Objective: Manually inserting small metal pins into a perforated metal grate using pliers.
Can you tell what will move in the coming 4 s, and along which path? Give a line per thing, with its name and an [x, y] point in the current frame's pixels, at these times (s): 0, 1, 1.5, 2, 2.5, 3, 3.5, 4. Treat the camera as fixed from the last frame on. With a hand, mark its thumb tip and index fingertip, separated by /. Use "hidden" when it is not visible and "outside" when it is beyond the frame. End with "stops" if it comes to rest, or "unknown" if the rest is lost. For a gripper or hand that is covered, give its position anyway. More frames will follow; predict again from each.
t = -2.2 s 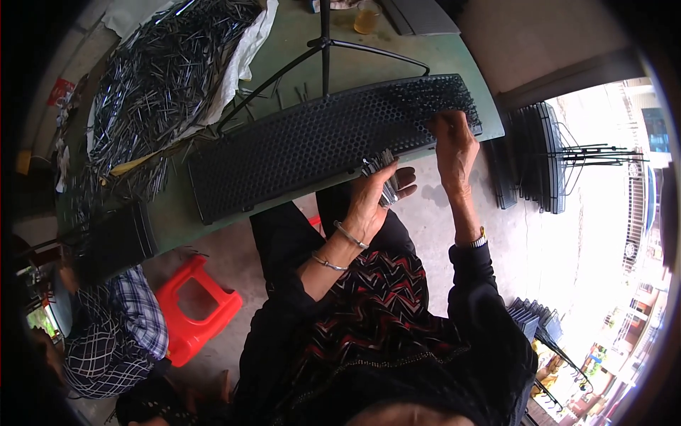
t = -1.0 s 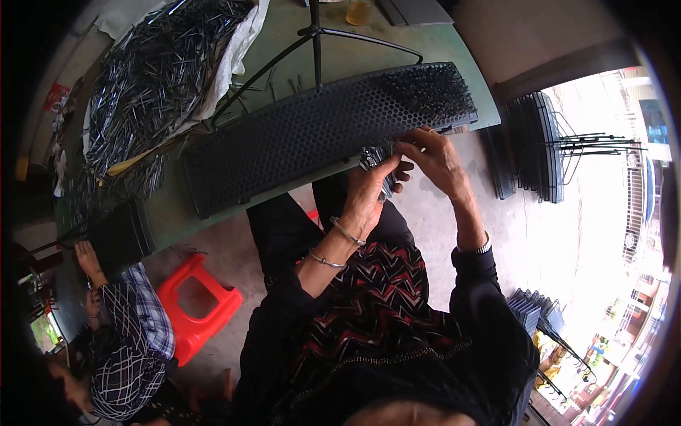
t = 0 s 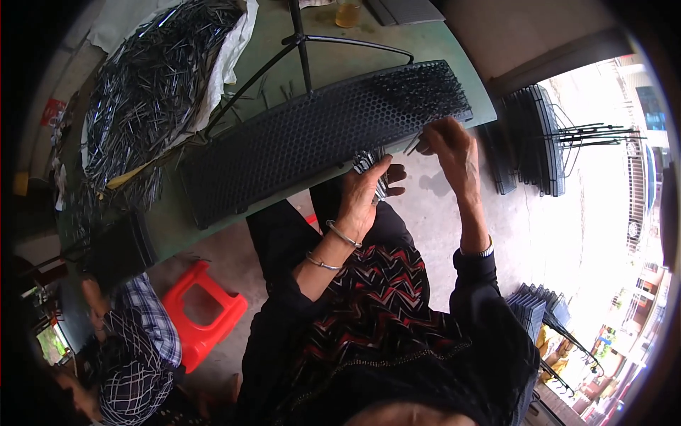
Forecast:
left hand: [391, 159]/[392, 157] [392, 160]/[391, 159] [399, 164]/[398, 162] [405, 169]/[402, 164] [400, 165]/[402, 162] [400, 164]/[399, 166] stops
right hand: [429, 131]/[428, 132] [443, 113]/[440, 109] [428, 113]/[428, 108] [413, 158]/[412, 154] [445, 113]/[446, 111] [433, 119]/[434, 116] [431, 120]/[434, 116] [401, 154]/[398, 152]

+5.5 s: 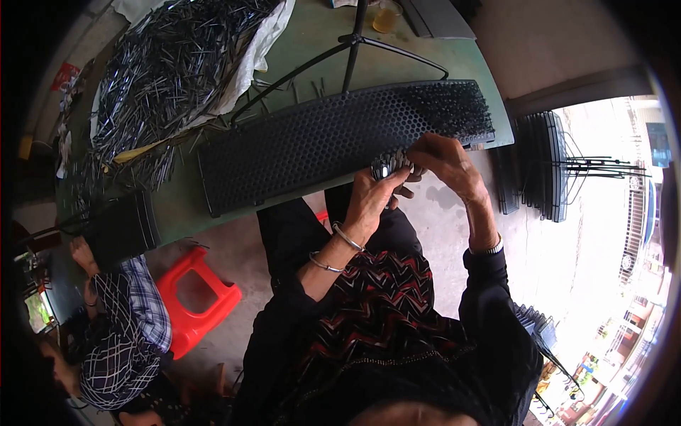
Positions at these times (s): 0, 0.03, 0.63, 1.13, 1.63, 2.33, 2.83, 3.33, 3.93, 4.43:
left hand: [408, 167]/[410, 165] [408, 167]/[409, 165] [398, 157]/[399, 161] [405, 165]/[409, 165] [404, 164]/[410, 165] [405, 165]/[411, 165] [406, 166]/[411, 166] [405, 166]/[410, 167] [401, 160]/[404, 160] [405, 165]/[407, 165]
right hand: [415, 155]/[413, 155] [414, 156]/[413, 156] [425, 133]/[424, 135] [421, 83]/[427, 81] [423, 86]/[429, 86] [422, 85]/[427, 84] [425, 85]/[429, 84] [420, 84]/[421, 84] [435, 94]/[433, 95] [423, 82]/[426, 82]

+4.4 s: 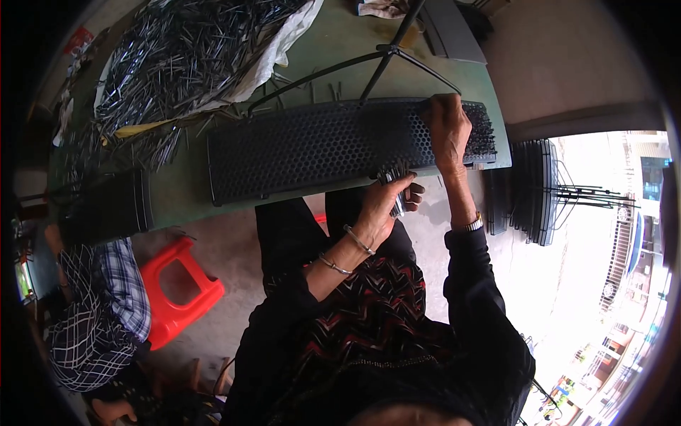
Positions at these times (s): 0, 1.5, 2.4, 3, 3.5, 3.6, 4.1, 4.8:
right hand: [437, 100]/[439, 99] [433, 102]/[434, 102] [429, 104]/[431, 101] [429, 105]/[431, 98] [424, 100]/[427, 96] [422, 99]/[426, 95] [420, 164]/[417, 163] [446, 117]/[448, 115]

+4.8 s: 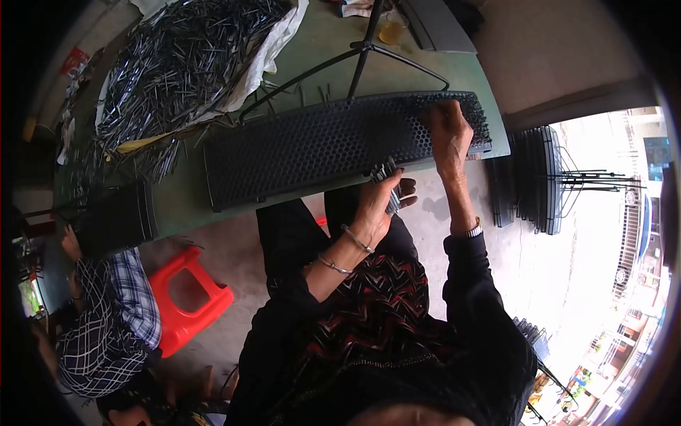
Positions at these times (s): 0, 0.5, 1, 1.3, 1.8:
right hand: [435, 108]/[437, 106] [424, 111]/[426, 108] [413, 161]/[412, 159] [414, 160]/[411, 159] [431, 142]/[431, 142]

